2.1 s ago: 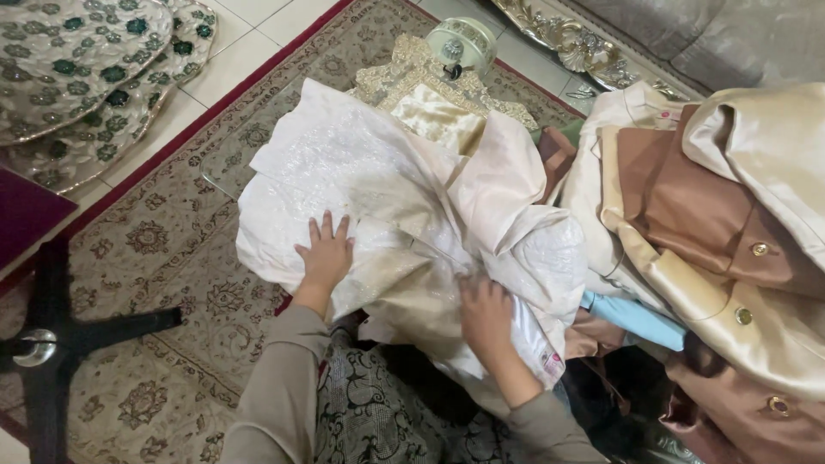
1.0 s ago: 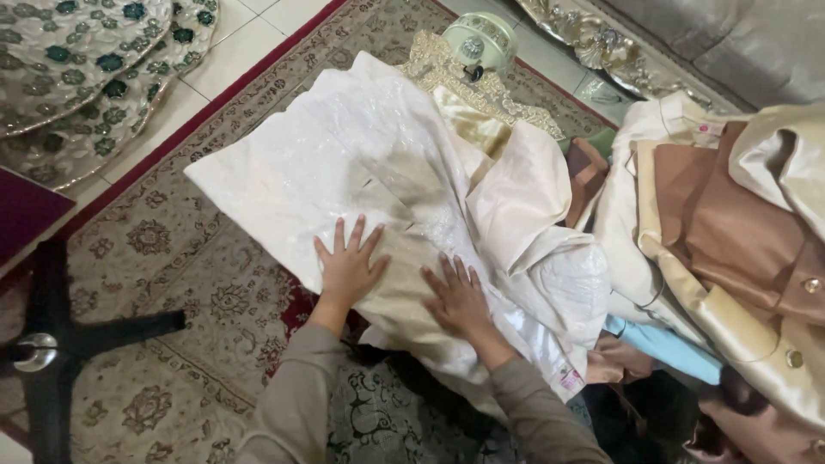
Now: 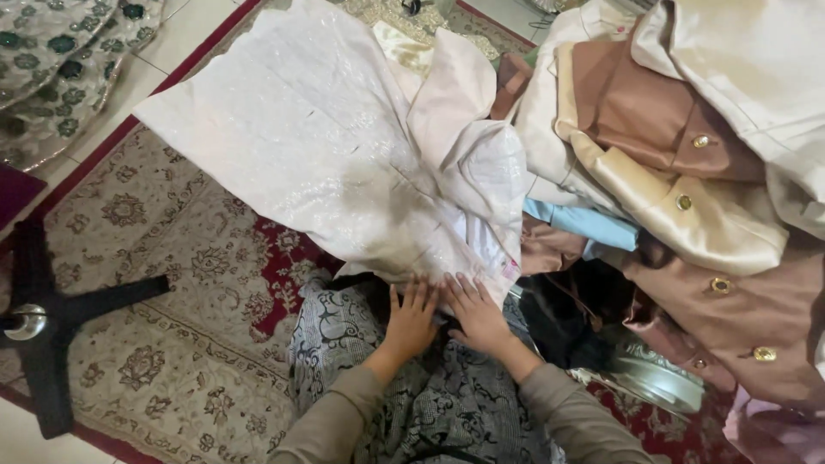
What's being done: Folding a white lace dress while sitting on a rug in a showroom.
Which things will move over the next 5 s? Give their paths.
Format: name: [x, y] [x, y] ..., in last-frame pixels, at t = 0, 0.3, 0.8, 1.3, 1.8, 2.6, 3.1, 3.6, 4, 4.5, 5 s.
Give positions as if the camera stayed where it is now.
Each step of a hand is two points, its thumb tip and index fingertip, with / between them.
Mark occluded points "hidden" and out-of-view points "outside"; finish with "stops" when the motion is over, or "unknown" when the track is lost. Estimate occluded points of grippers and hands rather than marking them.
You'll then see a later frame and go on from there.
white lace dress: [355, 152] [362, 157] [370, 168] [370, 165] [362, 173] [373, 184] [372, 178] [370, 175] [377, 173] [372, 169] [373, 167]
left hand: [435, 323]/[437, 284] [447, 326]/[451, 285] [434, 307]/[439, 279] [443, 294]/[451, 282] [473, 323]/[456, 295] [447, 325]/[466, 310] [434, 308]/[446, 285] [400, 306]/[414, 270] [403, 311]/[412, 290] [420, 284]/[428, 259] [444, 276]/[444, 249]
right hand: [447, 331]/[440, 281] [471, 319]/[457, 286] [494, 304]/[468, 278] [485, 311]/[468, 276] [474, 294]/[457, 272] [477, 323]/[456, 286] [480, 333]/[460, 287] [474, 322]/[476, 262] [473, 305]/[453, 282] [456, 283]/[445, 265] [444, 280]/[442, 241]

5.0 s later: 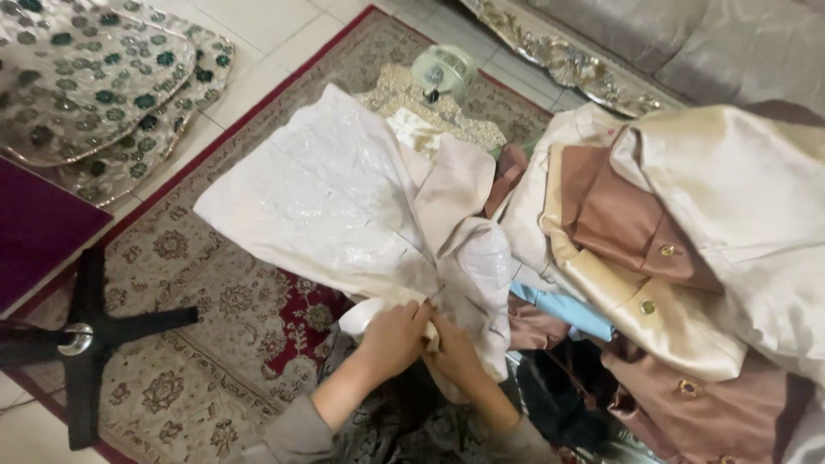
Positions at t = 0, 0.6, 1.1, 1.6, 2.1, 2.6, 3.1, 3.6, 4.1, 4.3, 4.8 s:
white lace dress: [371, 229] [365, 245] [363, 236] [367, 226] [371, 220] [369, 215] [386, 209] [392, 214] [385, 208] [386, 210] [369, 218]
left hand: [422, 337]/[425, 311] [403, 351]/[412, 333] [359, 339]/[367, 318] [336, 313]/[346, 281] [306, 265]/[322, 238] [309, 225]/[317, 215] [313, 226]/[310, 213] [355, 209]/[356, 186] [313, 218]/[346, 203] [314, 214]/[346, 198] [261, 222]/[296, 200]
right hand: [425, 339]/[428, 302] [419, 355]/[406, 316] [417, 364]/[390, 335] [446, 331]/[424, 301] [460, 315]/[445, 287] [472, 314]/[444, 278] [494, 285]/[495, 269] [454, 302]/[458, 270] [420, 288]/[432, 257] [423, 288]/[433, 257] [423, 297]/[424, 268]

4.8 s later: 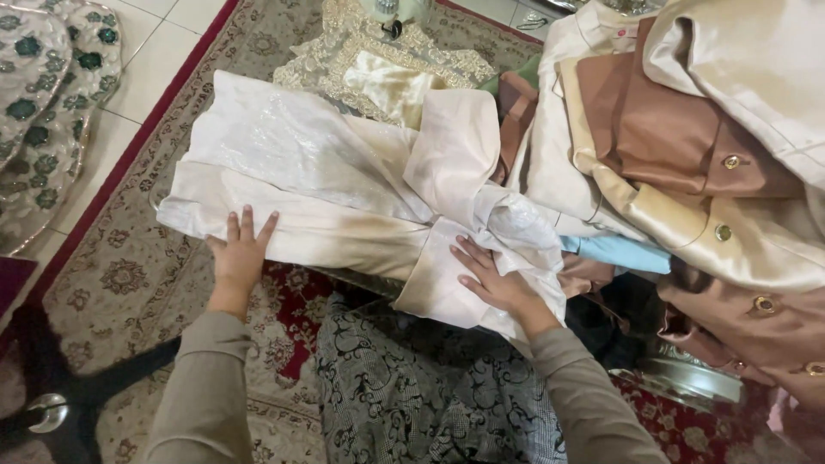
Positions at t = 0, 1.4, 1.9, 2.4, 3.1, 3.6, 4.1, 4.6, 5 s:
white lace dress: [374, 209] [397, 208] [379, 206] [377, 208] [396, 202] [387, 199] [378, 211] [395, 192] [392, 199]
left hand: [249, 248]/[281, 209] [394, 243]/[395, 236] [354, 245]/[338, 215] [370, 230]/[353, 199] [474, 210]/[469, 171] [405, 175]/[402, 161] [396, 162]/[404, 159] [388, 168]/[386, 141] [415, 140]/[420, 115]
right hand: [461, 279]/[452, 248] [445, 249]/[443, 227] [435, 273]/[432, 236] [435, 260]/[432, 228] [491, 187]/[502, 161] [496, 175]/[497, 154] [532, 208]/[527, 188] [599, 115]/[610, 120] [609, 92]/[619, 97]

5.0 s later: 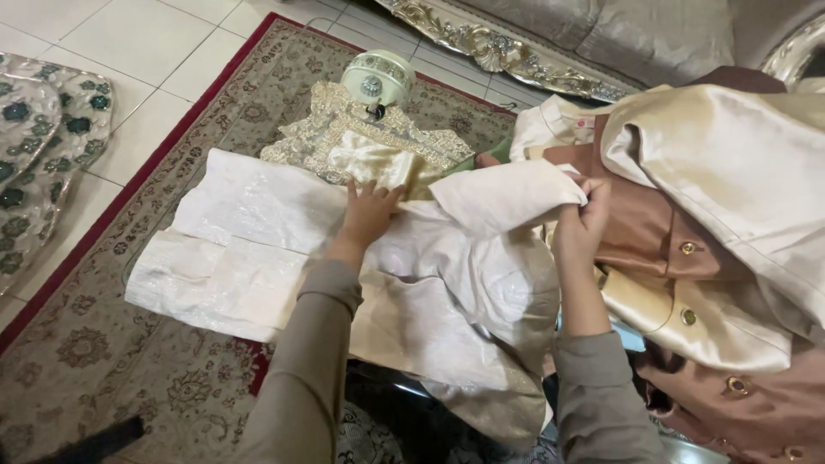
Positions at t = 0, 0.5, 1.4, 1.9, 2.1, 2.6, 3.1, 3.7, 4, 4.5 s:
white lace dress: [367, 273] [373, 305] [349, 302] [352, 297] [348, 299] [360, 301] [359, 298] [353, 300] [365, 296] [361, 300]
left hand: [395, 213]/[401, 190] [344, 288]/[357, 279] [301, 284]/[316, 262] [293, 259]/[296, 244] [266, 212]/[245, 195] [283, 234]/[266, 210] [276, 229]/[263, 210] [224, 210]/[199, 183] [273, 224]/[269, 197] [232, 221]/[225, 216]
right hand: [573, 190]/[582, 196] [533, 329]/[539, 331] [371, 307]/[361, 281] [362, 329]/[338, 291] [346, 310]/[332, 286] [337, 329]/[324, 303] [335, 307]/[317, 278] [356, 312]/[336, 285] [361, 326]/[339, 290] [311, 300]/[305, 268]

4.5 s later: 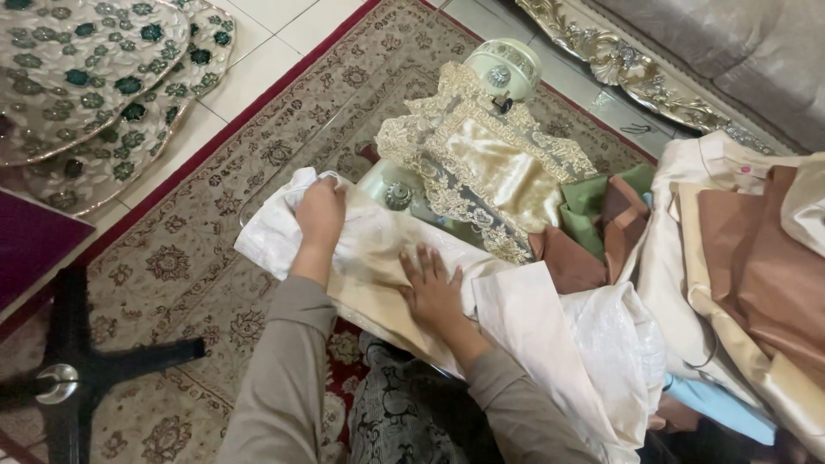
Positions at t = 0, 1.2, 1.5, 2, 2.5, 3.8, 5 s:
white lace dress: [451, 299] [456, 291] [453, 293] [457, 299] [451, 294] [456, 312] [477, 321]
left hand: [344, 189]/[337, 182] [354, 239]/[302, 212] [364, 256]/[336, 227] [340, 221]/[298, 190] [359, 227]/[339, 196] [545, 394]/[564, 355] [427, 269]/[433, 264]
right hand: [400, 285]/[402, 252] [424, 297]/[414, 264] [424, 304]/[410, 268] [461, 297]/[446, 263] [436, 314]/[435, 280] [538, 417]/[549, 380] [594, 394]/[601, 386]

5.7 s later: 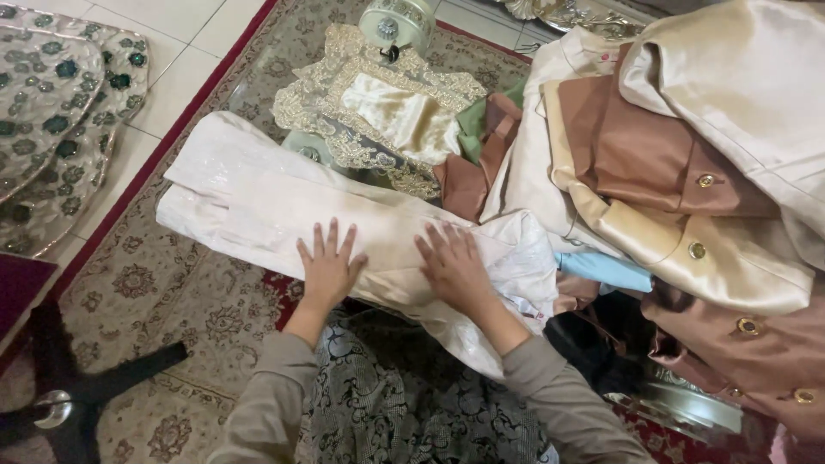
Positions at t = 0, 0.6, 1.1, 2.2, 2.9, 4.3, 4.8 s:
white lace dress: [363, 235] [350, 240] [346, 242] [354, 250] [360, 253] stops
left hand: [364, 254]/[352, 223] [392, 263]/[386, 232] [490, 354]/[510, 325] [537, 280]/[545, 258] [525, 274]/[521, 243] [426, 241]/[416, 237] [402, 281]/[394, 245]
right hand: [423, 270]/[419, 236] [470, 281]/[472, 248] [513, 335]/[514, 303] [497, 382]/[508, 323] [514, 341]/[518, 299] [494, 318]/[505, 269] [444, 315]/[432, 281]

